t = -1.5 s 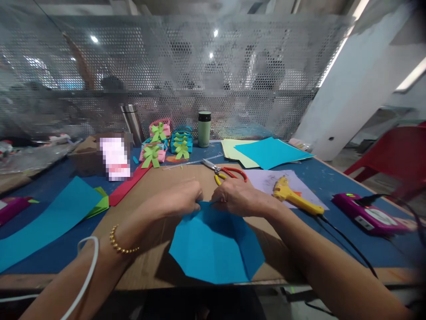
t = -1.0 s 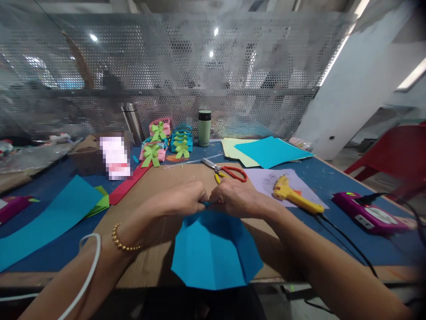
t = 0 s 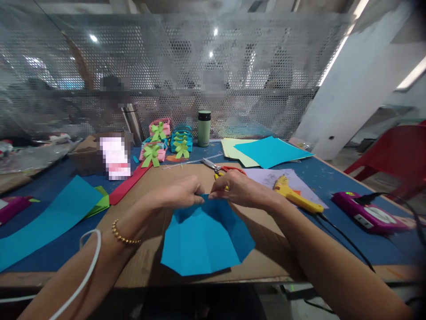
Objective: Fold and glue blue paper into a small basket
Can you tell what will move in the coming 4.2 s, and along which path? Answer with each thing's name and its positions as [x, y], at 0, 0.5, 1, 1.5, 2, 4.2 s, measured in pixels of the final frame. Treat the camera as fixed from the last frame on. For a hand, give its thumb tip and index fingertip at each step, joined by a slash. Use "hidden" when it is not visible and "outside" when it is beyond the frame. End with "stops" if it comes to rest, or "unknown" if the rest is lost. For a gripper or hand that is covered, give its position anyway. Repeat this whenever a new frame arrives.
creased blue paper: [206, 237] [190, 235] [191, 197] [188, 200] [187, 206] [191, 209]
left hand: [201, 201]/[190, 199] [207, 197]/[194, 200] [202, 169]/[206, 173] [206, 172]/[212, 172] [215, 179]/[219, 184] [212, 180]/[212, 184]
right hand: [211, 196]/[216, 199] [210, 184]/[219, 194] [214, 173]/[208, 167] [211, 178]/[210, 174] [213, 173]/[217, 179] [215, 169]/[215, 179]

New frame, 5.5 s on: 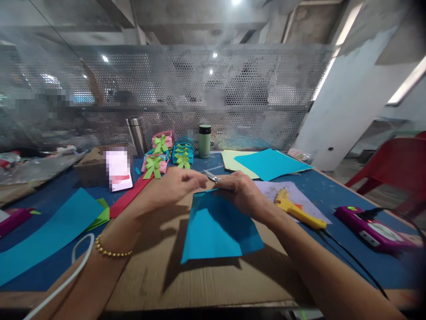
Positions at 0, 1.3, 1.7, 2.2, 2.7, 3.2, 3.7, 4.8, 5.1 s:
creased blue paper: [218, 228] [222, 225] [219, 228] [225, 222] stops
left hand: [208, 182]/[209, 186] [210, 186]/[217, 185] [213, 186]/[217, 192] [208, 185]/[212, 185] [202, 181]/[203, 183] [201, 181]/[201, 186] [203, 182]/[205, 186] [200, 181]/[199, 186] [197, 172]/[197, 183]
right hand: [212, 192]/[215, 199] [215, 189]/[210, 189] [211, 192]/[206, 193] [216, 188]/[210, 188] [217, 186]/[212, 187] [216, 188]/[212, 188] [213, 188]/[210, 188] [216, 186]/[214, 189] [216, 186]/[215, 188]

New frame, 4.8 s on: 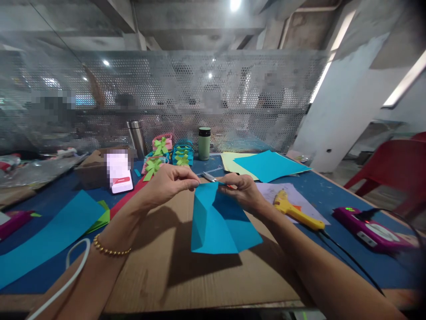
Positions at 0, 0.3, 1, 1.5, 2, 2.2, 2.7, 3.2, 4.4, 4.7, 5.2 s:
creased blue paper: [220, 221] [222, 223] [223, 245] [210, 253] [210, 242] [208, 242] [208, 252] [210, 209] [216, 198] [217, 195] [191, 209]
left hand: [200, 183]/[199, 188] [197, 174]/[197, 185] [205, 187]/[201, 195] [205, 215]/[207, 215] [198, 212]/[189, 217] [198, 212]/[189, 216] [203, 213]/[196, 218] unknown
right hand: [216, 188]/[213, 191] [216, 188]/[214, 189] [212, 195]/[210, 199] [215, 212]/[219, 217] [217, 207]/[216, 210] [221, 205]/[220, 210] [211, 201]/[218, 211] [218, 178]/[215, 171] [226, 179]/[237, 186] [223, 173]/[241, 184] [277, 170]/[267, 167]

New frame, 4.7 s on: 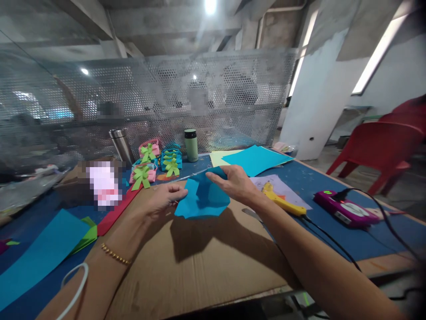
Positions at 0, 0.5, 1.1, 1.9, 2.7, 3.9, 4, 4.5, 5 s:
creased blue paper: [203, 195] [180, 212] [193, 197] stops
yellow hot glue gun: [279, 199] [279, 199] [271, 198] [238, 188] [215, 188] [216, 185] [214, 185] [213, 184] [216, 182]
left hand: [192, 191]/[184, 199] [185, 188]/[180, 193] [185, 181]/[174, 191] [181, 181]/[174, 190] [185, 181]/[176, 189] stops
right hand: [207, 173]/[225, 182] [252, 165]/[246, 162] [275, 205]/[279, 201] [244, 198]/[237, 209] [215, 189]/[213, 205] [216, 189]/[214, 203] [214, 190]/[214, 204] [215, 192]/[216, 204] [219, 191]/[217, 204]

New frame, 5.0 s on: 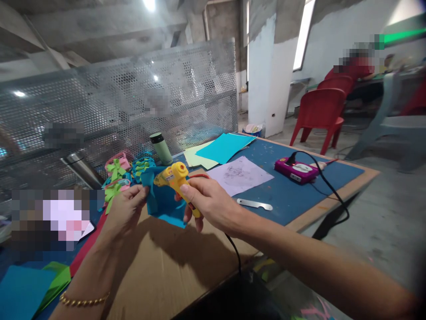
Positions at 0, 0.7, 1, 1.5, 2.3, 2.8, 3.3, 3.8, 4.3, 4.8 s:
creased blue paper: [164, 199] [161, 184] [160, 208] [163, 218] [163, 222] [165, 220] [159, 218] [164, 218] [160, 213] [158, 222]
yellow hot glue gun: [177, 180] [204, 161] [207, 163] [212, 161] [214, 162] [216, 163] [215, 163] [214, 163] [239, 159] [254, 169]
left hand: [150, 187]/[146, 198] [154, 188]/[149, 193] [157, 191]/[156, 190] [158, 194]/[157, 195] [159, 196]/[156, 203] [163, 203]/[162, 200] [160, 201]/[160, 200] [158, 200]/[150, 208] [158, 208]/[159, 203] [156, 211]/[151, 208]
right hand: [178, 188]/[180, 201] [210, 168]/[205, 188] [218, 170]/[206, 185] [224, 170]/[210, 180] [227, 167]/[219, 181] [228, 168]/[229, 187] [227, 167]/[222, 181] [222, 171]/[222, 179] [247, 163]/[243, 173] [260, 172]/[262, 175]

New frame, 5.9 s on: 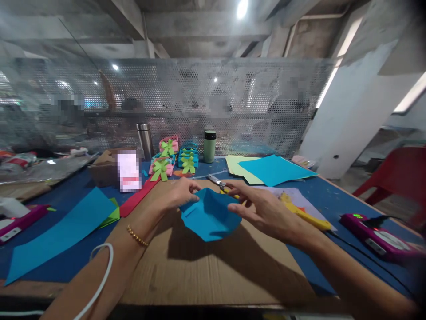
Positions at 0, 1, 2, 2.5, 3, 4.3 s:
creased blue paper: [210, 215] [223, 245] [240, 270] [244, 275] [247, 278] [245, 279]
left hand: [198, 200]/[205, 195] [215, 211]/[216, 212] [218, 230]/[211, 235] [218, 238]/[212, 242] [221, 243]/[210, 237] [220, 243]/[210, 238]
right hand: [228, 206]/[221, 184] [218, 209]/[210, 211] [232, 224]/[223, 231] [235, 232]/[223, 236] unknown

